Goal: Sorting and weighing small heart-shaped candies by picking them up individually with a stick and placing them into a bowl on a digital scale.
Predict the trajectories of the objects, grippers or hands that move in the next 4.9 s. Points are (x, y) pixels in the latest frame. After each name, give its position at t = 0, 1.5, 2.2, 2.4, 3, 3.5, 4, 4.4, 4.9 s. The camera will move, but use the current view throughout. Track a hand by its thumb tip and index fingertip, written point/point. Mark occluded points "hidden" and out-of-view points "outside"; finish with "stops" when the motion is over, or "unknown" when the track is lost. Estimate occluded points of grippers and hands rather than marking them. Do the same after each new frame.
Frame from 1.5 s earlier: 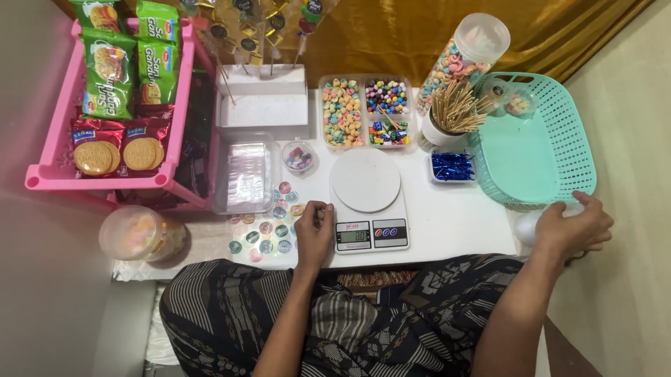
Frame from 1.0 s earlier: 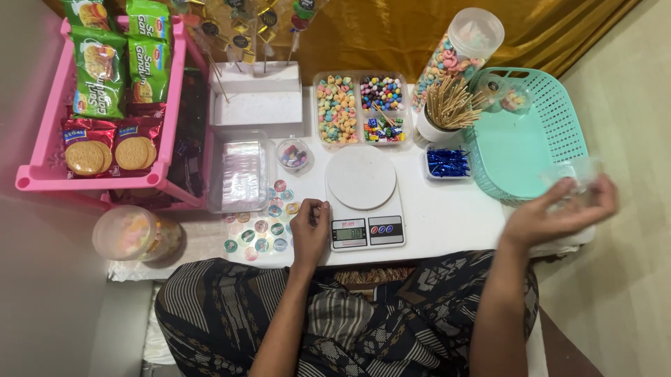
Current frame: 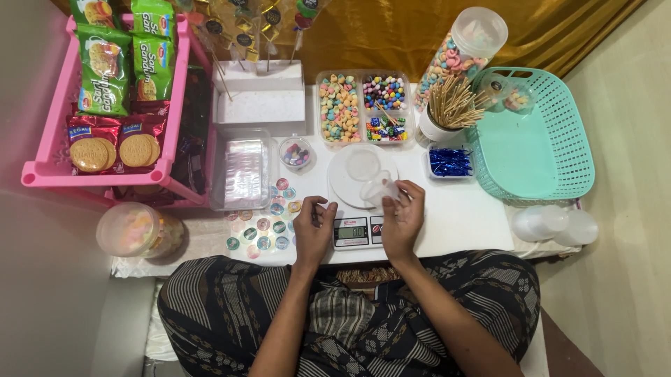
small clear plastic cup with hinged lid: (380, 190) (348, 154) (356, 155) (358, 162) (353, 173) (362, 173) stops
pair of thin wooden sticks: (385, 114) (385, 114) (385, 114) (385, 114) (385, 114) (390, 108) (390, 100) (392, 99) (407, 96)
left hand: (334, 204)/(327, 205) (357, 183)/(312, 162) (356, 162)/(349, 150) (364, 167)/(354, 168) (358, 185)/(340, 165) (361, 190)/(345, 154) (359, 184)/(349, 152) stops
right hand: (386, 194)/(398, 181) (354, 203)/(354, 185) (355, 203)/(355, 187) (367, 194)/(367, 180) (382, 169)/(387, 154) (384, 126)/(389, 96) (386, 109)/(383, 98) (391, 108)/(388, 101) (400, 102)/(396, 102)

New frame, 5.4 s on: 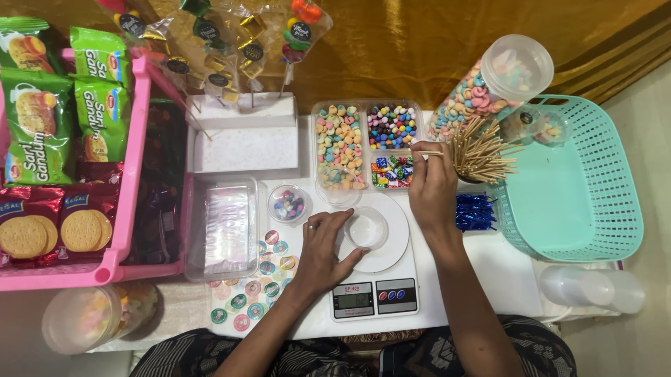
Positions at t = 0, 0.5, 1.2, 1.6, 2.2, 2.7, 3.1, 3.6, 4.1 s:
pair of thin wooden sticks: (425, 152) (423, 148) (417, 147) (422, 145) (394, 151) stops
right hand: (418, 152)/(410, 151) (418, 148)/(410, 147) (415, 149)/(409, 153) (415, 146)/(410, 149) (394, 153)/(387, 145) stops

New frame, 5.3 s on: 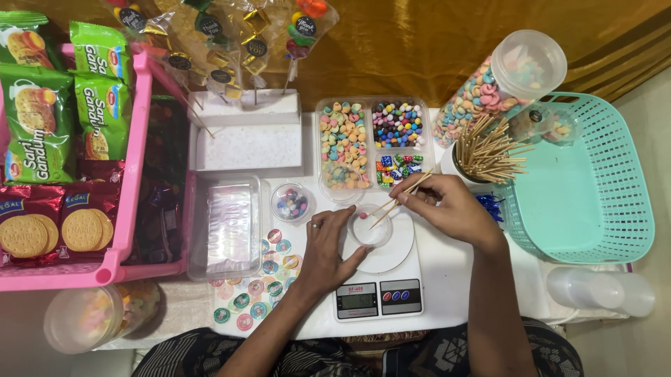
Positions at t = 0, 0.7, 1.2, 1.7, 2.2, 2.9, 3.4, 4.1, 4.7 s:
pair of thin wooden sticks: (401, 197) (412, 151) (407, 152) (413, 151) (417, 151) (398, 202) (418, 147) (409, 147) (421, 145)
right hand: (405, 201)/(395, 198) (410, 153)/(405, 143) (404, 154)/(401, 146) (413, 151)/(408, 144) (417, 152)/(411, 145) (406, 202)/(391, 199) (418, 152)/(415, 141) (410, 150)/(408, 140) (420, 146)/(415, 137)

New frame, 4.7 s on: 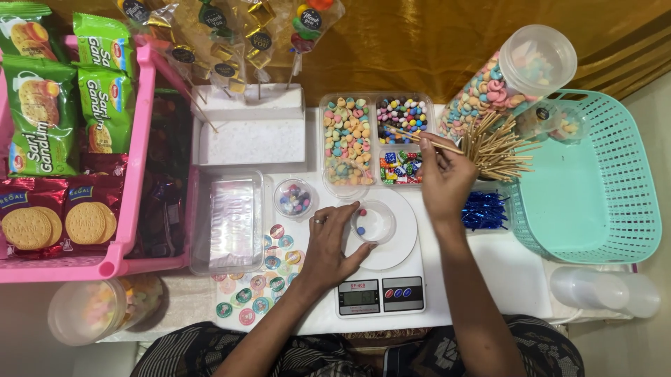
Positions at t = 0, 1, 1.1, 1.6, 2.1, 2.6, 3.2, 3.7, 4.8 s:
pair of thin wooden sticks: (427, 141) (407, 142) (407, 141) (419, 140) (416, 196) (423, 143) stops
right hand: (426, 143)/(421, 134) (405, 144)/(401, 135) (407, 144)/(402, 136) (421, 141)/(416, 133) (422, 199)/(411, 193) (418, 144)/(413, 134) (416, 143)/(413, 133) (417, 142)/(415, 132) (422, 141)/(416, 131)

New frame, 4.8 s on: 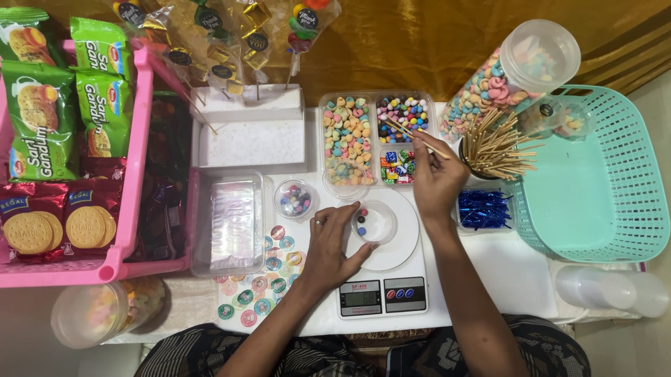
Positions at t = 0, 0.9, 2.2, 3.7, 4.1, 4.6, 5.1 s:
pair of thin wooden sticks: (417, 139) (450, 152) (438, 147) (431, 150) stops
small yellow candy: hidden hidden (414, 136) (373, 234) stops
right hand: (419, 141)/(413, 131) (435, 156)/(431, 141) (429, 144)/(422, 134) stops

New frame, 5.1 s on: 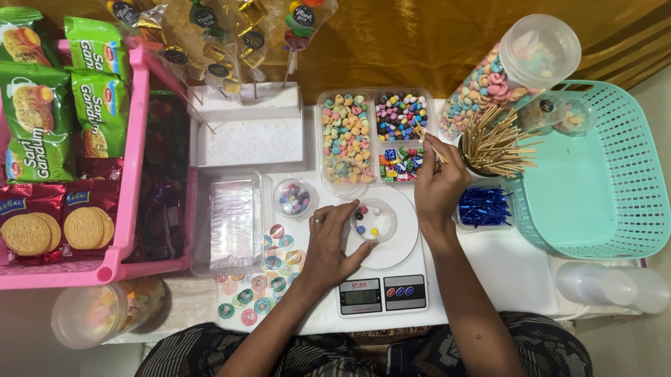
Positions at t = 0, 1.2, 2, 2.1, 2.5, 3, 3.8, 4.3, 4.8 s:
pair of thin wooden sticks: (432, 148) (397, 196) (405, 148) (406, 148) (411, 147) (416, 144) (411, 143) (415, 144) (444, 146)
right hand: (428, 144)/(424, 135) (404, 197)/(391, 192) (403, 153)/(401, 142) (404, 153)/(402, 142) (409, 149)/(408, 138) (420, 144)/(414, 136) (408, 147)/(405, 140) (413, 145)/(409, 138) (431, 143)/(424, 141)

